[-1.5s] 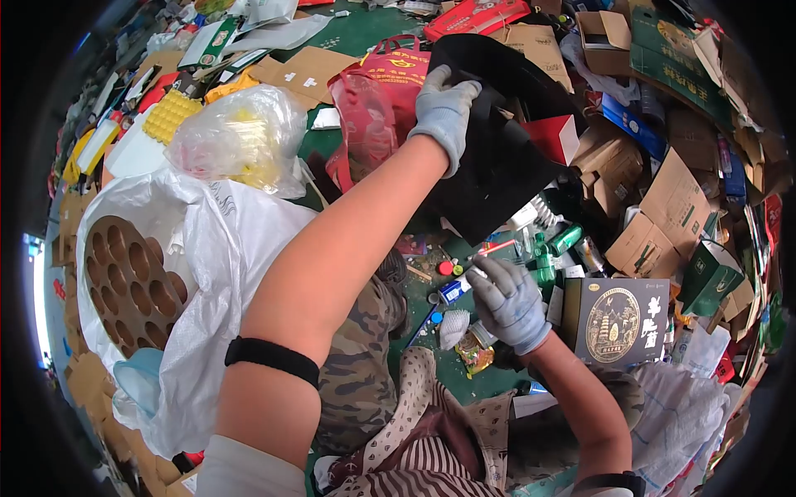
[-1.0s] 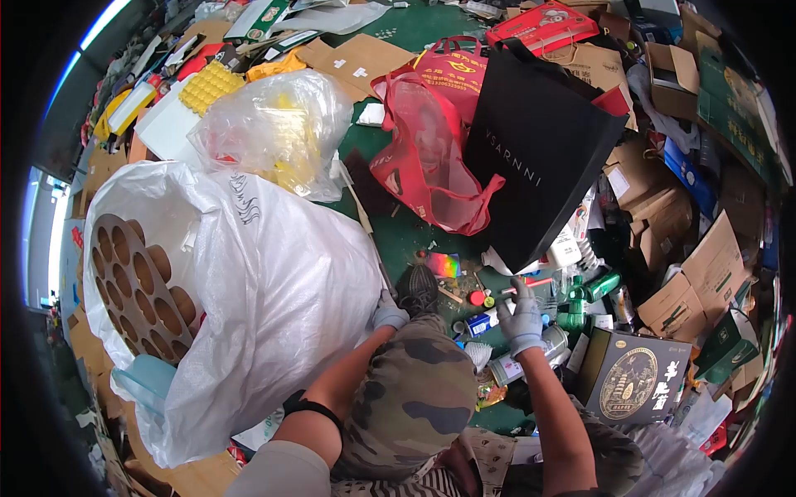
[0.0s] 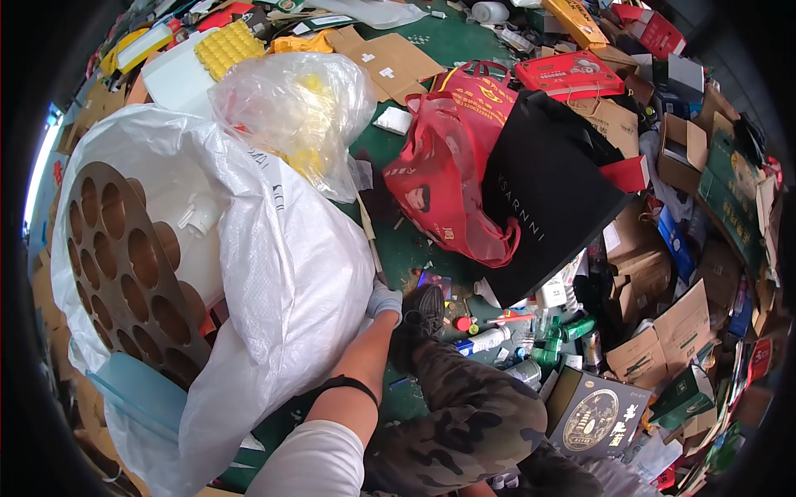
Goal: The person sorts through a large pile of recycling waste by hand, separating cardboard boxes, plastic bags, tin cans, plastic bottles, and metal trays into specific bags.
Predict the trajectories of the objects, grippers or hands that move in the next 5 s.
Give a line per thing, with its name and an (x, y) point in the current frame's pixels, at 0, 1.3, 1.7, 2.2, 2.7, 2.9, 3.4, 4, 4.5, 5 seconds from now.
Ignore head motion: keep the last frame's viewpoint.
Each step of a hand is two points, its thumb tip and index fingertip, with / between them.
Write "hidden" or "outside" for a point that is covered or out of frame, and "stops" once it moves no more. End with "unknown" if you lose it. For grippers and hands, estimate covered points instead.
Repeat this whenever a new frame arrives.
white hand brush: hidden (416, 410) (441, 399) (528, 339) (466, 314) (505, 338) (430, 289) (482, 363) outside outside
large white woven sack: (236, 286) (192, 268) stops
left hand: (394, 290)/(373, 279) (543, 352)/(538, 319) (515, 363)/(518, 334) (549, 402)/(567, 366) (553, 411)/(573, 380) (554, 409)/(570, 381) (550, 389)/(555, 360) (545, 396)/(548, 367) (531, 400)/(537, 373) (540, 418)/(532, 395)
right hand: (460, 421)/(469, 408) (431, 446)/(426, 453) (452, 425)/(460, 420) (508, 376)/(494, 384) (464, 347)/(457, 359) (507, 364)/(505, 373) (435, 319)/(427, 334) (479, 393)/(475, 402) outside outside

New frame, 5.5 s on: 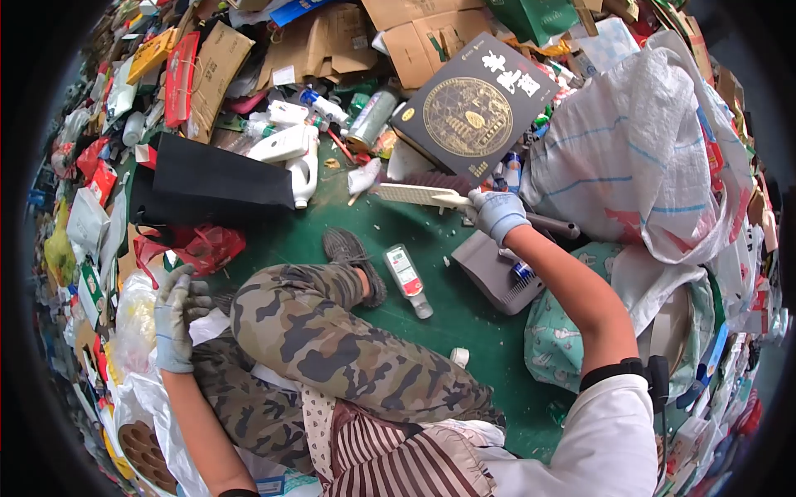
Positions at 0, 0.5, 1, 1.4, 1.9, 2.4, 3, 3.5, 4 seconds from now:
white hand brush: (423, 195) (422, 324) (421, 252) (462, 259) (392, 160) (367, 137) (378, 164) stops
clear bottle with red and white label: (407, 280) (397, 278) (353, 174) stops
left hand: (185, 278)/(191, 268) (150, 327)/(155, 310) unknown
right hand: (464, 211)/(477, 206) (443, 326)/(454, 312) (462, 283)/(467, 281) (464, 267)/(471, 269) (424, 171)/(440, 168) (403, 148)/(420, 142) (447, 174)/(453, 159) unknown

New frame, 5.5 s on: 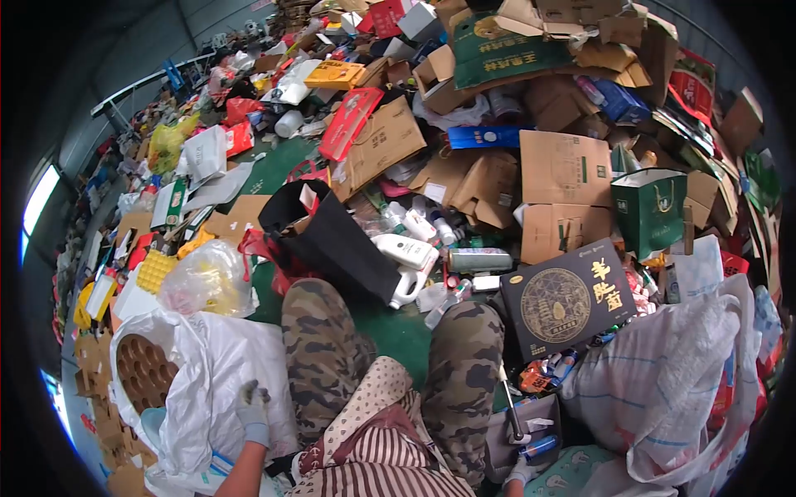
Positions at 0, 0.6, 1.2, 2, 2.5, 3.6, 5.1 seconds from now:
flattened cardboard milk carton: (566, 199) (566, 199) (570, 190) (503, 233) (499, 310) (511, 310) (438, 241)
white packaging insert sheet: hidden hidden hidden (485, 231) (503, 381) (471, 459) hidden
left hand: (261, 392)/(259, 384) (390, 228)/(398, 220) (396, 245)/(404, 236) (389, 195)/(411, 224) (403, 297)/(414, 297) (381, 264)/(396, 267) (332, 285)/(346, 271)
right hand: (521, 458)/(549, 464) (517, 417)/(541, 410) (511, 190)/(508, 182) (513, 239)/(504, 225) (478, 329)/(475, 303) (441, 459)/(464, 433) (455, 329)/(467, 308)

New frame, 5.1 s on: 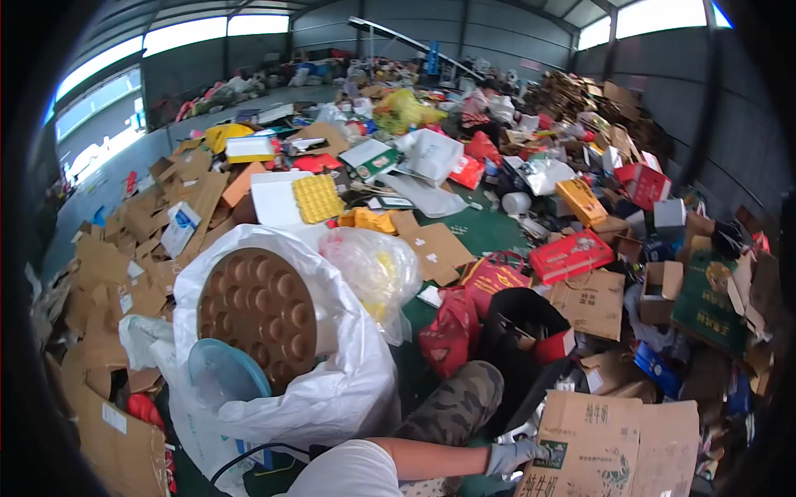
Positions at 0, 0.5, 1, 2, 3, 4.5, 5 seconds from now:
crushed brown cardboard box: (616, 373) hidden hidden (623, 382) (560, 413) (539, 457) (535, 458)

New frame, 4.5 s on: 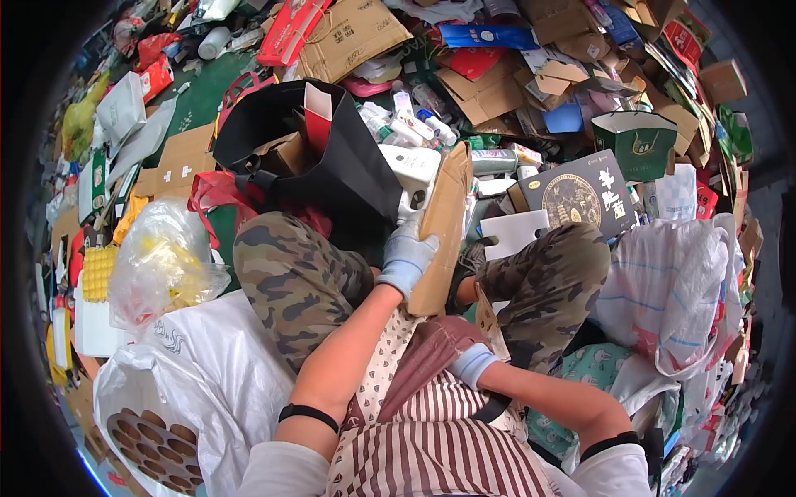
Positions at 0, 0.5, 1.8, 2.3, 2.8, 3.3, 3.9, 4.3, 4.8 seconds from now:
crushed brown cardboard box: (442, 230) (437, 235) (411, 223) (411, 223) (420, 226) (489, 226) (460, 250) (437, 245) (453, 223)
knife with pale handle: hidden hidden (449, 277) (450, 302) (509, 277) (552, 236) (525, 267) (484, 233) (500, 262)
left hand: (433, 237)/(424, 216) (431, 247)/(420, 225) (450, 308)/(448, 307) (408, 265)/(411, 266) (408, 201)/(378, 175) (475, 292)/(476, 257) (478, 305)/(507, 265) (432, 298)/(447, 263) (474, 253)/(462, 227)
right hand: (430, 350)/(429, 341) (464, 384)/(455, 373) (464, 284)/(447, 271) (466, 316)/(455, 309) (512, 271)/(499, 276) (556, 211)/(546, 207) (525, 252)/(518, 253) (481, 231)/(476, 232) (501, 264)/(498, 258)

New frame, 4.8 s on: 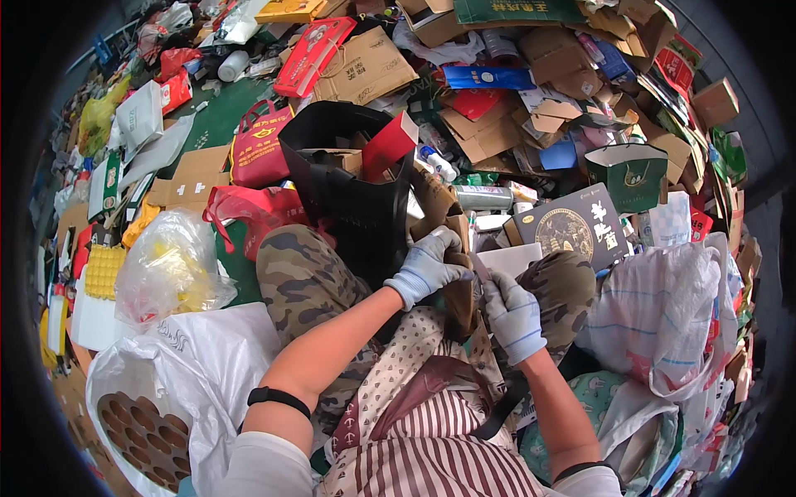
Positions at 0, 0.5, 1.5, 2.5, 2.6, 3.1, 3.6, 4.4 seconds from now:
crushed brown cardboard box: (448, 248) (456, 252) (463, 247) (468, 259) (472, 264) (474, 257) (489, 239) (487, 206)
knife with pale handle: (488, 281) (492, 295) (501, 275) (508, 247) (489, 255) (519, 264) (502, 196) (550, 294)
left hand: (466, 274)/(455, 251) (473, 277)/(464, 253) (475, 268)/(471, 251) (453, 263)/(455, 253) (460, 266)/(460, 255) (447, 277)/(447, 264) (520, 331)/(541, 308) (502, 228)/(494, 226)
right hand: (488, 282)/(486, 277) (497, 296)/(498, 295) (507, 279)/(511, 277) (488, 251)/(489, 244) (479, 259)/(490, 240) (519, 275)/(518, 257) (509, 226)/(510, 216) (555, 243)/(540, 246)

